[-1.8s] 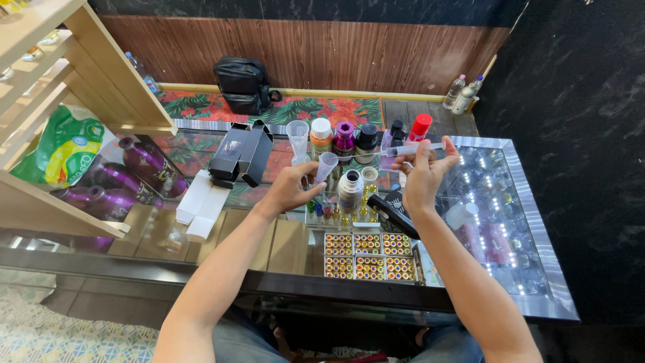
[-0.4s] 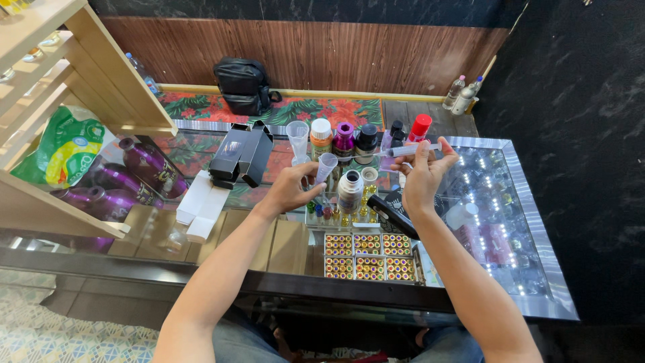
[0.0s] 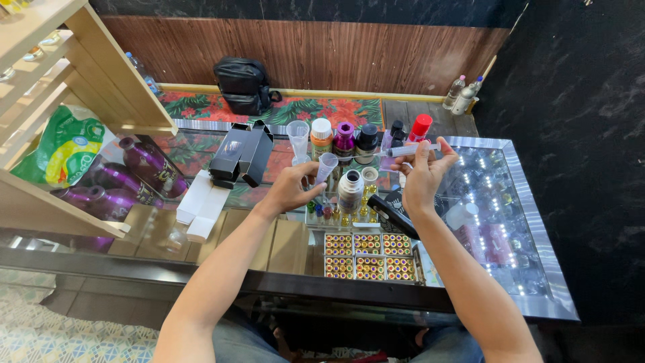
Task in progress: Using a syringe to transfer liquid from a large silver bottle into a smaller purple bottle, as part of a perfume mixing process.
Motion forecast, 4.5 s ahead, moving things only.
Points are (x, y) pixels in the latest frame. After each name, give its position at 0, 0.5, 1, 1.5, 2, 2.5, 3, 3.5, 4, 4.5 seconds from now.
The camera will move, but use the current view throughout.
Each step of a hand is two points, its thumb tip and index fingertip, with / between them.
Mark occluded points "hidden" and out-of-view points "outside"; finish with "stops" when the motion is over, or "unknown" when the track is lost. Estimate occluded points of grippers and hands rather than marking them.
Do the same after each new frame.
small clear measuring cup: (326, 167) (326, 167) (326, 168) (320, 165) (317, 159) stops
silver bottle: (350, 191) (350, 191) (350, 191) (350, 191) (350, 191) (350, 191) (350, 190) (340, 189) (329, 186) (328, 186)
left hand: (325, 186)/(326, 169) (326, 186)/(327, 170) (325, 185)/(326, 170) (325, 182)/(318, 175) (320, 181)/(309, 182) (335, 183)/(328, 183) (357, 211)/(350, 175) (349, 211)/(345, 174) (336, 202)/(340, 173) (333, 203)/(338, 173)

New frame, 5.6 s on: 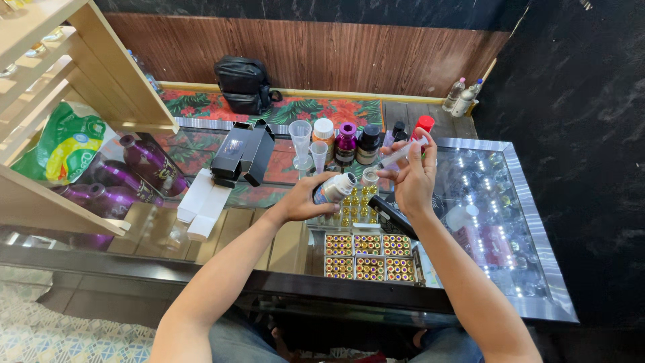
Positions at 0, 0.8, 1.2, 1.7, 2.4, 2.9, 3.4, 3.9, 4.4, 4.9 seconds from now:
clear plastic syringe: (401, 153) (393, 162) (395, 162) (396, 161) (390, 166) (392, 164) stops
right hand: (418, 144)/(420, 130) (417, 150)/(394, 151) (423, 150)/(395, 154) (424, 149)/(394, 153) (413, 150)/(394, 155) (414, 154)/(391, 148) (414, 152)/(392, 155) stops

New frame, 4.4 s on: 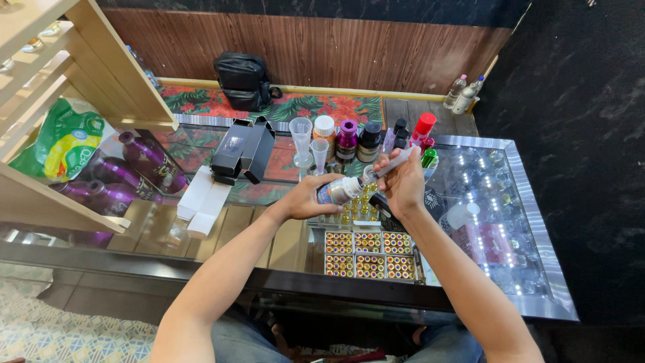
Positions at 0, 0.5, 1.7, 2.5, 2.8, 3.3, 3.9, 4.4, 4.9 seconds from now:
right hand: (420, 148)/(394, 154) (425, 148)/(394, 155) (433, 149)/(395, 159) (427, 150)/(400, 153) (420, 149)/(402, 148) (414, 152)/(392, 146) (414, 151)/(392, 157) (424, 150)/(395, 159) (432, 149)/(396, 160)

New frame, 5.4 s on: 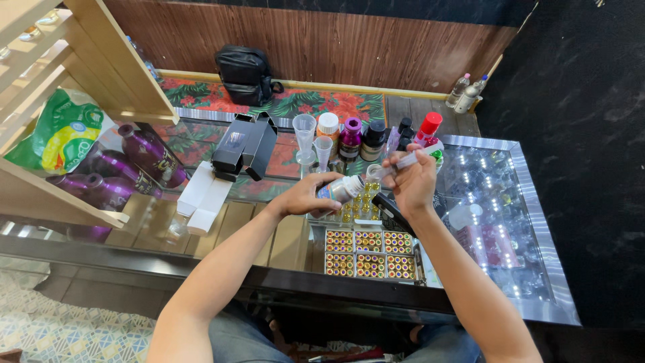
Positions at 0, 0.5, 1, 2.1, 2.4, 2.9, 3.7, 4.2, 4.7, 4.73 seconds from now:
clear plastic syringe: (413, 158) (438, 146) (434, 147) (424, 143) (420, 144) stops
left hand: (340, 205)/(350, 184) (344, 206)/(347, 172) (356, 203)/(351, 162) (329, 171)/(324, 153) stops
right hand: (422, 148)/(410, 147) (447, 141)/(453, 132) (445, 143)/(449, 138) (431, 140)/(468, 134) (428, 142)/(462, 132) (429, 142)/(459, 131) (429, 142)/(453, 130) (431, 142)/(450, 130) stops

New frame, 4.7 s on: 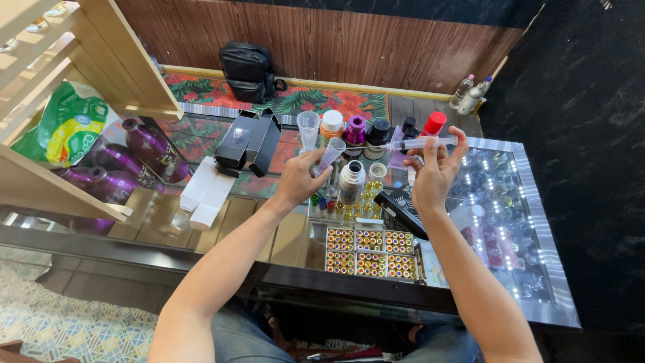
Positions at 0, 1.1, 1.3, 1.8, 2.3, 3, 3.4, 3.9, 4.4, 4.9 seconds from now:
silver bottle: (351, 182) (351, 182) (351, 182) (351, 181) (336, 180) (339, 183) (337, 182) (337, 182) (336, 181) (341, 184)
left hand: (330, 168)/(328, 151) (330, 170)/(321, 156) (328, 165)/(311, 173) (361, 202)/(351, 168) (339, 202)/(333, 176) (337, 205)/(333, 178) (337, 204)/(333, 179) (337, 204)/(333, 178) (341, 201)/(338, 173) (351, 200)/(349, 171)
right hand: (436, 141)/(452, 130) (441, 141)/(453, 131) (440, 141)/(454, 129) (444, 139)/(460, 134) (449, 138)/(465, 135) (440, 141)/(453, 135) (438, 141)/(448, 137) (449, 141)/(458, 137) (388, 163)/(378, 150) (387, 184)/(386, 181)

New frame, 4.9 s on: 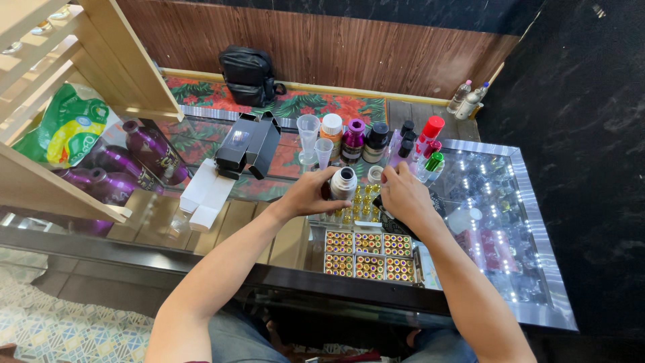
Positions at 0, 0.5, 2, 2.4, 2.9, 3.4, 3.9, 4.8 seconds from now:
silver bottle: (341, 187) (341, 184) (357, 185) (359, 184) stops
small translucent bottle plug: hidden hidden hidden hidden (385, 164) (363, 163) stops
left hand: (350, 203)/(348, 174) (351, 205)/(348, 170) (372, 202)/(360, 175) (370, 199)/(362, 167) (372, 195)/(364, 164) (372, 191)/(369, 161) (350, 155)/(370, 153) (359, 165)/(369, 152)
right hand: (386, 187)/(385, 184) (376, 180)/(377, 175) (373, 183)/(380, 182) (376, 172)/(381, 170) (378, 164)/(380, 161) (367, 169)/(364, 166) (375, 163)/(368, 151) (368, 170)/(358, 159)

